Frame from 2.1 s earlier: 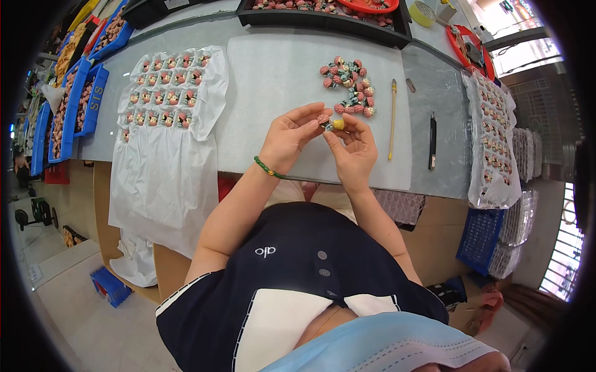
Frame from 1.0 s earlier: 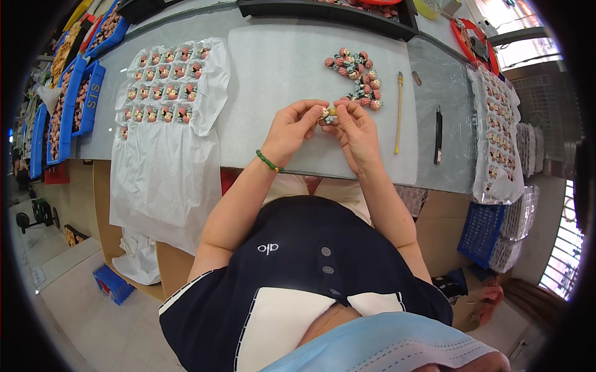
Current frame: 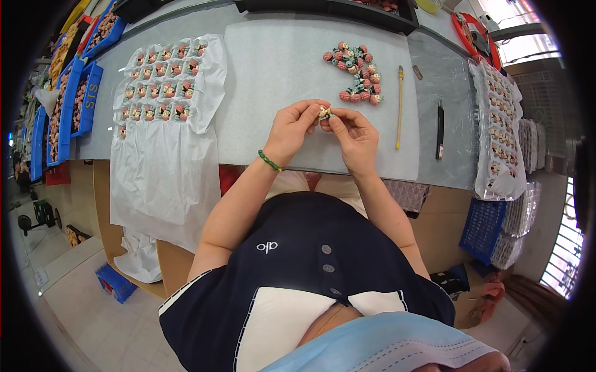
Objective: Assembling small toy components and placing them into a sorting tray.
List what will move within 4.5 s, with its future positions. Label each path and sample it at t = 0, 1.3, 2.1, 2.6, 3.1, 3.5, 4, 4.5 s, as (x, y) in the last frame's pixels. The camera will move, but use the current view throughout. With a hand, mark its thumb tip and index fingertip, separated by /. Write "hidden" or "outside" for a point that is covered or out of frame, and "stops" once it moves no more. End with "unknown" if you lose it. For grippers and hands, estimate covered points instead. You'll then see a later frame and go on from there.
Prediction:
small pink and green toy figurine: hidden (294, 110) hidden hidden (314, 122) (252, 135) (103, 149) hidden
small pink and green toy figurine: (329, 57) (329, 57) (320, 107) (322, 113) (315, 111) (296, 123) (116, 138) hidden
left hand: (318, 108)/(328, 106) (313, 97)/(315, 92) (309, 99)/(317, 96) (306, 107)/(315, 99) (312, 111)/(314, 92) (253, 146)/(255, 120) (108, 146)/(100, 136) (135, 131)/(119, 125)
right hand: (333, 120)/(332, 111) (339, 26)/(336, 18) (325, 109)/(323, 100) (321, 117)/(325, 104) (320, 118)/(320, 107) (259, 130)/(259, 124) (247, 130)/(242, 129) (310, 55)/(312, 43)

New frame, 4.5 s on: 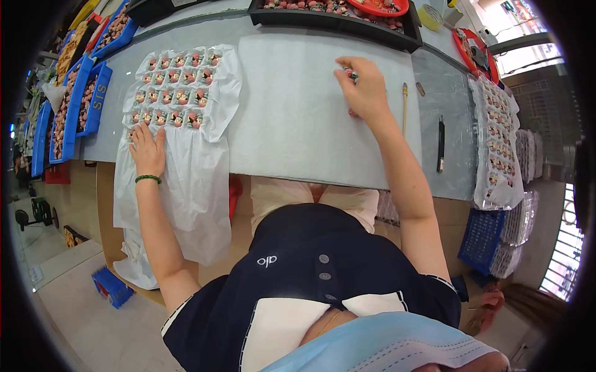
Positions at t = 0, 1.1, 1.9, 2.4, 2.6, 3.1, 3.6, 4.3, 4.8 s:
small pink and green toy figurine: (352, 74) (332, 125) (320, 127) (317, 126) (317, 126) (318, 126) (318, 126) (316, 137) (149, 142)
small pink and green toy figurine: hidden (341, 76) (336, 76) (327, 104) (323, 124) (326, 128) (331, 128) (309, 133) hidden
left hand: (159, 130)/(142, 123) (329, 118)/(335, 116) (313, 117)/(324, 111) (306, 118)/(316, 109) (314, 119)/(323, 114) (322, 124)/(328, 120) (321, 126)/(330, 114) (313, 146)/(312, 121) (151, 146)/(141, 135)
right hand: (337, 74)/(338, 63) (343, 128)/(340, 122) (347, 79)/(338, 70) (322, 109)/(325, 99) (322, 125)/(326, 116) (331, 131)/(333, 124) (336, 137)/(345, 120) (315, 135)/(319, 125) (293, 138)/(287, 135)

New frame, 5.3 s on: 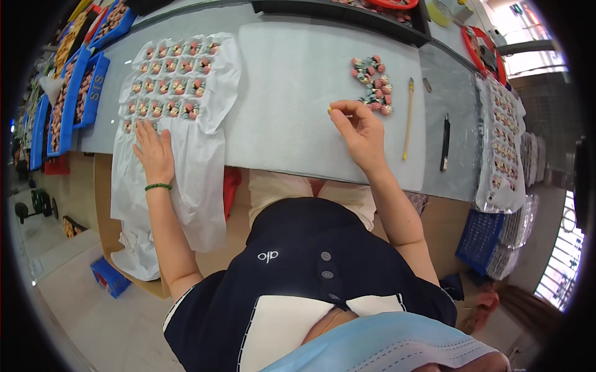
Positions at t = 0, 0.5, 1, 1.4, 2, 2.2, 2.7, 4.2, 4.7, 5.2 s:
small pink and green toy figurine: hidden hidden hidden (412, 106) (392, 129) (382, 127) (377, 133) (373, 139) (345, 133) hidden
small pink and green toy figurine: hidden hidden hidden (344, 77) (344, 77) (344, 77) (344, 77) (344, 77) (340, 78) (341, 101)
pile of pink and green toy figurines: (373, 84) (377, 93) (363, 108) (377, 96) stops
left hand: (165, 130)/(147, 119) (278, 145)/(258, 100) (354, 140)/(341, 91) (362, 118)/(353, 78) (382, 122)/(388, 112) (371, 119)/(378, 114) (366, 125)/(374, 119) (361, 133)/(370, 125) (337, 124)/(345, 116) (325, 111)/(335, 104)
right hand: (338, 113)/(336, 104) (371, 63)/(371, 57) (357, 84)/(354, 74) (406, 112)/(405, 102) (400, 135)/(396, 125) (391, 136)/(384, 127) (382, 140)/(376, 133) (366, 152)/(381, 138) (354, 85)/(358, 69) (348, 111)/(350, 100)

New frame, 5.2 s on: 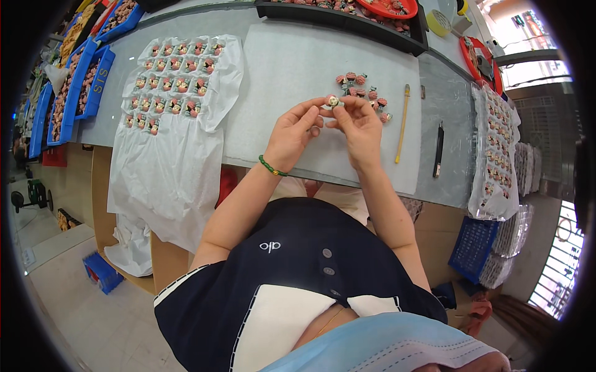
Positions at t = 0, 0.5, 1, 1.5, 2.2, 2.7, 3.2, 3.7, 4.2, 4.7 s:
small pink and green toy figurine: hidden hidden hidden (338, 136) (208, 128) (153, 124) (163, 127) (173, 130) stops
small pink and green toy figurine: (332, 102) (335, 124) (341, 131) (330, 123) (213, 124) (197, 123) (183, 123) (172, 123) stops
small pink and green toy figurine: hidden (341, 80) (341, 80) (341, 80) (341, 80) (341, 80) (334, 78) (322, 117) (330, 126) (328, 125)
left hand: (314, 108)/(325, 103) (326, 116)/(331, 115) (337, 127)/(342, 121) (332, 122)/(341, 110) (197, 143)/(190, 123) (172, 130)/(163, 116) (209, 121)/(197, 101) (314, 106)/(322, 104) (331, 116)/(336, 114) (326, 117)/(332, 106)
right hand: (336, 108)/(338, 99) (343, 135)/(343, 124) (347, 139)/(353, 130) (350, 138)/(353, 127) (295, 139)/(286, 137) (323, 118)/(316, 117) (340, 80)/(338, 68) (324, 120)/(335, 99) (336, 129)/(341, 120) (331, 134)/(340, 120)

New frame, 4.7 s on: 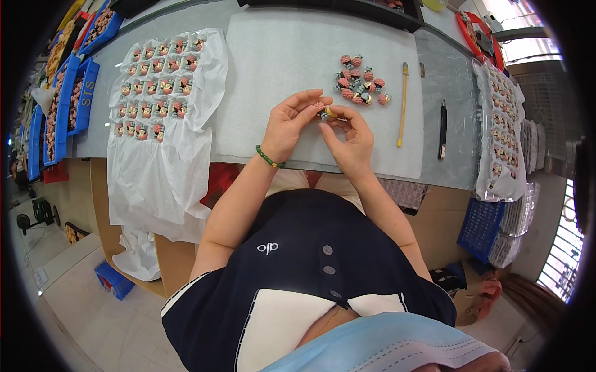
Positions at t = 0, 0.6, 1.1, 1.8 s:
small pink and green toy figurine: (322, 111) (304, 116) (302, 116) hidden
small pink and green toy figurine: (345, 73) (329, 78) (314, 83) (322, 116)
left hand: (316, 106)/(322, 93) (303, 96)/(316, 92) (296, 96)/(309, 89) (314, 109)/(323, 103)
right hand: (323, 125)/(333, 108) (340, 73)/(336, 64) (325, 87)/(326, 78) (327, 122)/(328, 115)

